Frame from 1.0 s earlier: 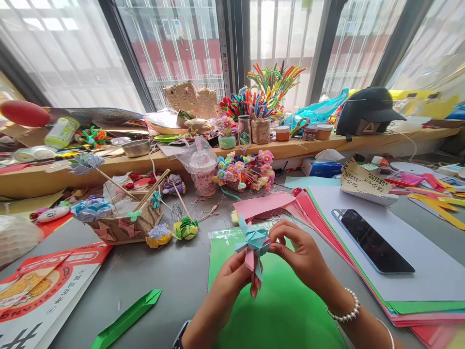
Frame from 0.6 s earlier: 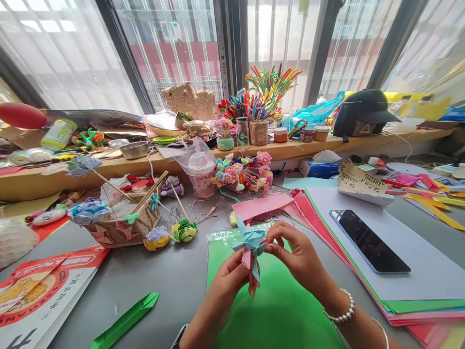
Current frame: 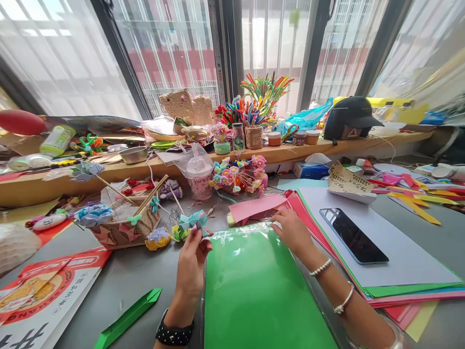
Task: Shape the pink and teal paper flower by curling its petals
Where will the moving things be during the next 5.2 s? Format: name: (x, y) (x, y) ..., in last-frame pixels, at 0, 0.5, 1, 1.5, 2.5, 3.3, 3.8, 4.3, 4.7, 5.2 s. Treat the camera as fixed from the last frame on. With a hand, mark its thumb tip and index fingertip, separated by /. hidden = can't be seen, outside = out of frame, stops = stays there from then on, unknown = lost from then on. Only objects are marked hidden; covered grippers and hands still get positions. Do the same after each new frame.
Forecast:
pink and teal paper flower: (194, 224) (228, 226) (236, 228) (237, 236) (245, 240) stops
small metal scissors: hidden hidden (267, 218) (264, 228) (264, 245) stops
left hand: (203, 229)/(202, 229) (225, 241)/(224, 243) (229, 245)/(227, 244) (231, 241)/(229, 249) (239, 249)/(235, 251) (238, 247)/(234, 250) stops
right hand: (274, 224)/(270, 222) (262, 219)/(264, 213) (277, 223)/(276, 223) (261, 234)/(272, 237) (266, 253)/(273, 251) (265, 254)/(273, 253) (264, 254)/(271, 253) (264, 254)/(271, 253) (267, 253)/(273, 254) (268, 249)/(274, 253)

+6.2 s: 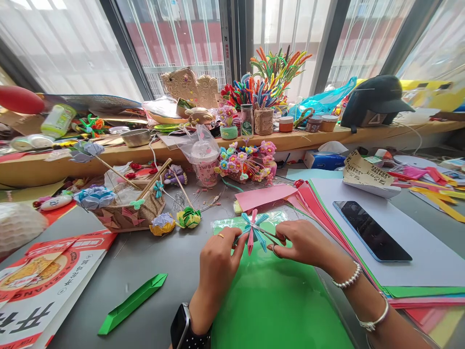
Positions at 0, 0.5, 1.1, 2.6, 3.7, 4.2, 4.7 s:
pink and teal paper flower: (252, 230) (252, 228) (252, 228) (246, 240) (242, 236) stops
small metal scissors: (271, 237) (270, 236) (271, 236) (267, 244) (267, 237) (268, 232) (256, 251)
left hand: (245, 236)/(242, 239) (244, 236)/(241, 239) (245, 236)/(241, 239) (247, 232)/(249, 230) (244, 231)/(243, 229) (239, 230)/(223, 214) (260, 246)/(256, 259)
right hand: (274, 245)/(284, 246) (275, 243)/(284, 248) (276, 242)/(287, 247) (273, 250)/(279, 252) (269, 246)/(277, 243) (276, 244)/(266, 261) (264, 266)/(263, 279)

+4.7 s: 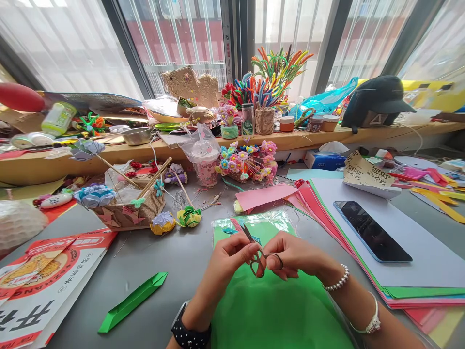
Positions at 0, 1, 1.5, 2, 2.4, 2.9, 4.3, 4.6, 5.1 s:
pink and teal paper flower: (238, 233) (238, 233) (247, 239) (236, 225) (236, 225) (234, 225) (233, 225) (229, 226) (234, 228)
small metal scissors: (256, 250) (264, 221) (268, 220) (263, 234) (260, 242) (257, 244) (253, 245) (252, 244) (256, 248)
left hand: (260, 246)/(256, 259) (231, 223)/(228, 231) (252, 240)/(233, 221) (238, 227)/(237, 223) (240, 230)/(233, 221) (238, 232)/(229, 219) (236, 232)/(228, 219) (234, 230)/(224, 217) (239, 234)/(230, 221)
right hand: (264, 265)/(263, 279) (266, 230)/(272, 231) (270, 229)/(273, 235) (258, 248)/(272, 248) (260, 256)/(273, 257) (255, 257)/(268, 261) (249, 257)/(272, 268) (249, 257)/(271, 270) (246, 256)/(269, 279)

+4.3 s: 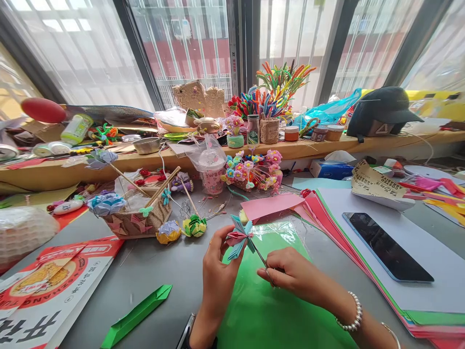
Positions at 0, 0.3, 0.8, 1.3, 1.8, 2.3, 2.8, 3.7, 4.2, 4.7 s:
pink and teal paper flower: (242, 238) (238, 238) (243, 240) (240, 239) (240, 239) (239, 238) (242, 238) (259, 255) (258, 256) (252, 251)
small metal scissors: (261, 258) (259, 256) (264, 261) (261, 258) (259, 258) (259, 258) (267, 257) (283, 225) (281, 228) (278, 257)
left hand: (243, 243)/(235, 229) (241, 241)/(231, 227) (246, 245)/(237, 231) (245, 243)/(237, 227) (246, 243)/(238, 227) (245, 242)/(236, 227) (242, 237)/(238, 227) (258, 246)/(261, 238) (255, 245)/(256, 251) (249, 242)/(246, 249)
right hand: (257, 270)/(281, 284) (256, 270)/(279, 285) (254, 269)/(278, 295) (250, 275)/(271, 296) (250, 271)/(270, 296) (249, 270)/(273, 297) (258, 270)/(274, 291) (277, 236)/(290, 246) (280, 237)/(289, 244) (286, 264)/(293, 265)

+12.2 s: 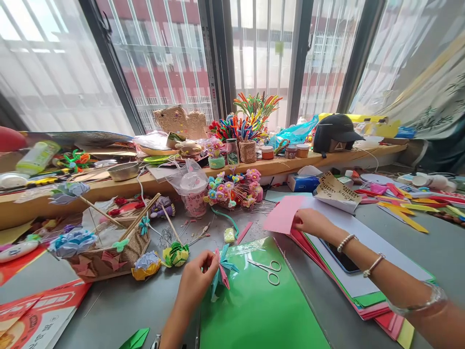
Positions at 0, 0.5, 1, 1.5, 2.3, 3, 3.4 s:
small pink paper sheet: (284, 214) (275, 215) stops
beige paper with black writing: (336, 193) (336, 193) (351, 189) (366, 196) (364, 194) (380, 199) (387, 181)
right hand: (292, 225)/(296, 228) (264, 243)/(264, 244) (335, 206)/(337, 201) (337, 207)/(338, 204) (348, 207)/(349, 204) (344, 204)/(344, 202) (343, 193)/(344, 190)

